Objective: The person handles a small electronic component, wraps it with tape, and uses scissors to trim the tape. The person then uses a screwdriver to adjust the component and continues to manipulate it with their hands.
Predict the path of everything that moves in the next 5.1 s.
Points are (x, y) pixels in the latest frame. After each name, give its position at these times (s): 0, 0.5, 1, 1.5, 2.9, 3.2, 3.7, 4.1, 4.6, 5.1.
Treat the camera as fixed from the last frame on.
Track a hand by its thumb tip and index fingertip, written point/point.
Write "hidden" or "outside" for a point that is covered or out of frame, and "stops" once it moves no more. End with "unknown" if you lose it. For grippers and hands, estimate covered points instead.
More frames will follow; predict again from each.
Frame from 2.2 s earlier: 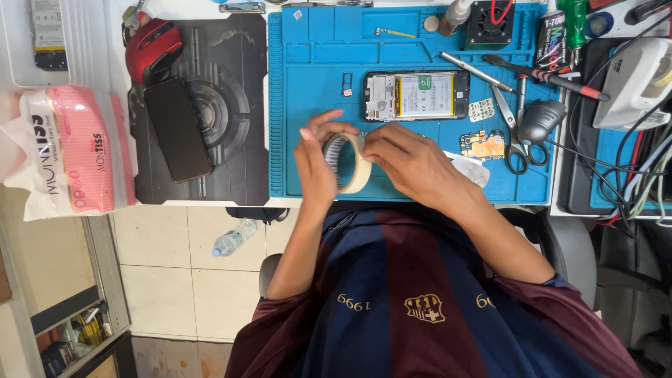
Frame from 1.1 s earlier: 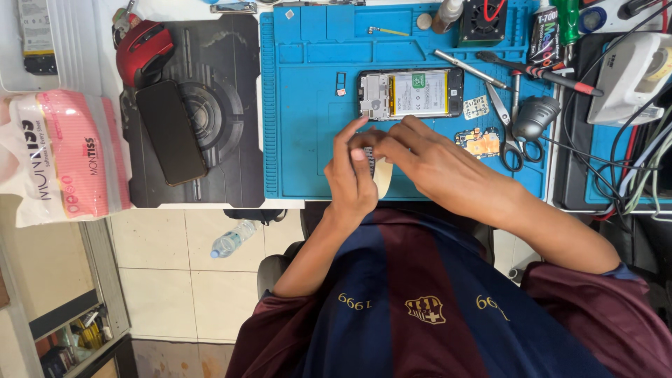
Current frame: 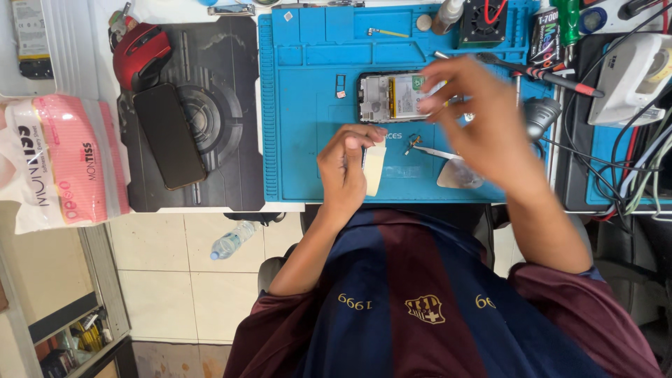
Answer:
roll of cream tape: (372, 168) (375, 166) (376, 164) (380, 166) (382, 168) (384, 169) (382, 169) (378, 170) (383, 171) (385, 171)
black-handled scissors: hidden hidden (509, 136) (514, 142) (553, 198) (545, 207) (530, 188) (523, 149) (518, 165) (530, 164)
red-capped silver screwdriver: (518, 90) (518, 90) (518, 90) (518, 90) (532, 172) (529, 174) (523, 155) (506, 128) (484, 139) (511, 129)
left hand: (355, 136)/(371, 147) (359, 127)/(375, 142) (363, 123)/(379, 136) (366, 122)/(383, 136) (372, 121)/(386, 138) (375, 122)/(389, 137) (374, 122)/(386, 138) (370, 124)/(382, 140) (380, 128)/(386, 142) (384, 126)/(392, 139)
right hand: (427, 104)/(426, 74) (381, 33)/(382, 13) (511, 176)/(529, 164) (524, 168)/(548, 149) (550, 225)/(552, 198) (546, 227)/(539, 200) (524, 205)/(534, 190) (500, 170)/(533, 160) (525, 177)/(539, 165) (554, 167)/(569, 161)

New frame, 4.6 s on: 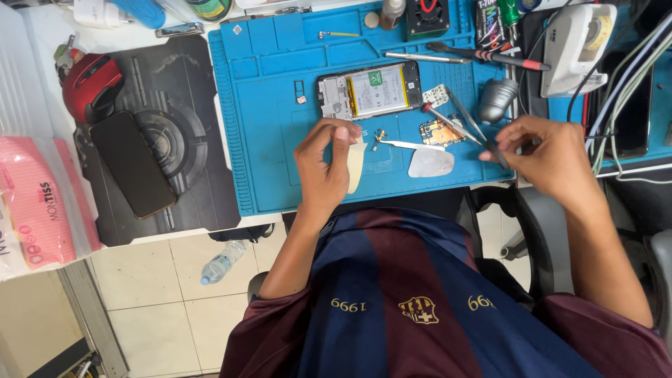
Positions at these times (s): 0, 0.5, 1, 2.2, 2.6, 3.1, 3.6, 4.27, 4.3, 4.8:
black-handled scissors: (485, 144) (495, 141) (487, 130) (487, 130) (491, 135) (528, 155) hidden hidden hidden hidden
red-capped silver screwdriver: (449, 123) (472, 110) (462, 120) (450, 116) (449, 101) stops
small gray corded lamp: (497, 99) (497, 99) (497, 99) (497, 99) (497, 99) (497, 99) (523, 105) hidden hidden hidden
left hand: (344, 124)/(353, 137) (348, 122)/(358, 134) (346, 125)/(357, 137) (349, 123)/(358, 137) (346, 127)/(355, 138) (346, 128)/(357, 140) (344, 129)/(356, 142) (338, 124)/(350, 136) (336, 124)/(348, 136) (329, 115)/(350, 125)
right hand: (493, 154)/(504, 141) (517, 140)/(530, 132) (502, 140)/(504, 136) (469, 152)/(485, 143) (504, 163)/(510, 134) (496, 153)/(540, 136) (510, 131)/(542, 133) (644, 3)/outside (643, 1)/outside (597, 71)/(629, 57)

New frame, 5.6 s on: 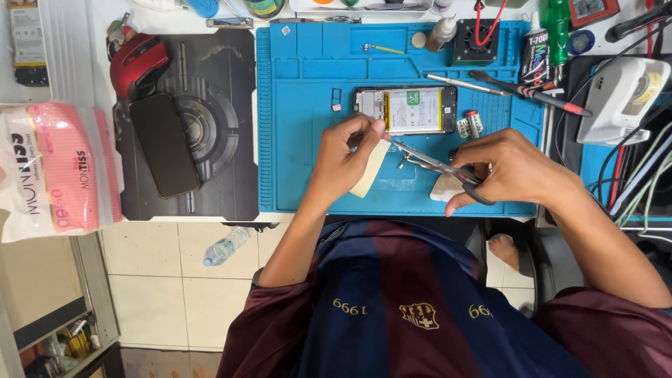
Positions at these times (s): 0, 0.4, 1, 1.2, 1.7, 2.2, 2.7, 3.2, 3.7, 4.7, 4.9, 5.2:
black-handled scissors: (446, 169) (445, 171) (442, 169) (442, 169) (442, 169) (442, 168) (442, 168) (458, 176) (473, 173) (468, 176) stops
left hand: (380, 124)/(382, 141) (383, 123)/(383, 141) (384, 121)/(383, 140) (384, 122)/(384, 140) (385, 121)/(385, 139) (382, 122)/(382, 141) (382, 123)/(384, 141) (387, 125)/(383, 142) (418, 167)/(394, 170) (422, 173)/(404, 177) stops
right hand: (452, 214)/(457, 175) (444, 217)/(450, 178) (448, 212)/(447, 175) (446, 210)/(447, 175) (444, 208)/(445, 175) (443, 209)/(446, 176) (444, 207)/(443, 174) (469, 225)/(460, 178) (504, 217)/(473, 188) (493, 220)/(460, 191) stops

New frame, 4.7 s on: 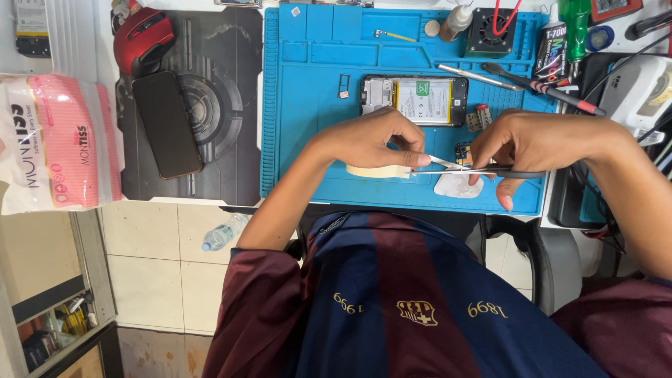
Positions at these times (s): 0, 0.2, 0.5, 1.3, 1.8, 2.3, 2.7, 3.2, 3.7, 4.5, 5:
roll of cream tape: (378, 170) (378, 170) (378, 169) (378, 167) (377, 167) (352, 166) (346, 150) (328, 153) stops
black-handled scissors: (475, 171) (475, 170) (474, 170) (473, 169) (472, 169) (489, 161) (485, 151) (486, 161) (489, 162) (492, 162) (544, 189)
left hand: (428, 166)/(410, 170) (429, 165)/(409, 169) (429, 163)/(409, 167) (426, 160)/(404, 164) (427, 159)/(402, 162) (392, 146)/(376, 154) (355, 113)/(349, 113) (413, 137)/(412, 125) (416, 137)/(415, 138) (417, 126)/(415, 132) (412, 132)/(411, 140)
right hand: (498, 216)/(466, 186) (495, 216)/(467, 185) (495, 216)/(468, 185) (493, 214)/(469, 184) (491, 213)/(466, 184) (502, 203)/(475, 170) (493, 199)/(483, 160) (479, 205)/(481, 159) (482, 205)/(484, 159) (484, 206)/(494, 151) (520, 209)/(560, 206)

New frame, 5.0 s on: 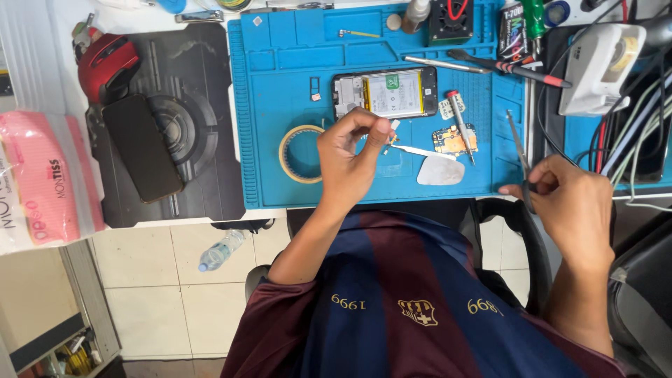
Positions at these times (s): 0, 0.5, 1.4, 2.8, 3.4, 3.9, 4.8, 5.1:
black-handled scissors: (524, 166) (436, 203) (431, 188) (427, 188) (424, 187) (421, 184) (502, 129) (488, 98)
small white piece of tape: (395, 125) (416, 148) (415, 148) (413, 149) (412, 149) (410, 147) (400, 132) (414, 139)
left hand: (387, 123)/(388, 131) (408, 141)/(413, 146) (407, 142)/(413, 144) (405, 141)/(411, 147) (404, 140)/(410, 148) (403, 139)/(409, 147) (392, 129)/(398, 134) (405, 136)/(409, 138)
right hand: (504, 188)/(541, 180) (444, 245)/(446, 184) (442, 236)/(447, 175) (439, 236)/(443, 176) (437, 234)/(441, 173) (433, 230)/(439, 174) (504, 161)/(516, 150) (481, 153)/(482, 141)

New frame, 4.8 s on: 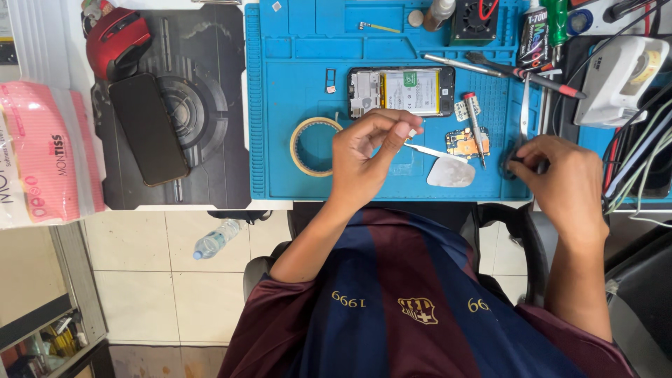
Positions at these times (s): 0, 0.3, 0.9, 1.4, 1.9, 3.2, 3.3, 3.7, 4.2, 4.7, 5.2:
small white piece of tape: (413, 132) (426, 140) (424, 148) hidden hidden hidden hidden hidden hidden hidden hidden
left hand: (405, 129)/(410, 134) (418, 136)/(421, 138) (418, 142)/(420, 139) (365, 122)/(369, 95) (377, 136)/(378, 130) (423, 164)/(420, 156) (427, 172)/(423, 166) (431, 186)/(436, 175) (435, 188)/(432, 174) (436, 184)/(432, 172) (430, 169)/(421, 160)
right hand: (511, 165)/(525, 156) (492, 157)/(494, 145) (433, 146)/(432, 139) (452, 115)/(452, 109) (452, 115)/(461, 84) (450, 166)/(451, 175) (449, 171)/(454, 179) (438, 201)/(470, 198) (453, 196)/(509, 188) (455, 179)/(500, 167) (447, 171)/(481, 148)

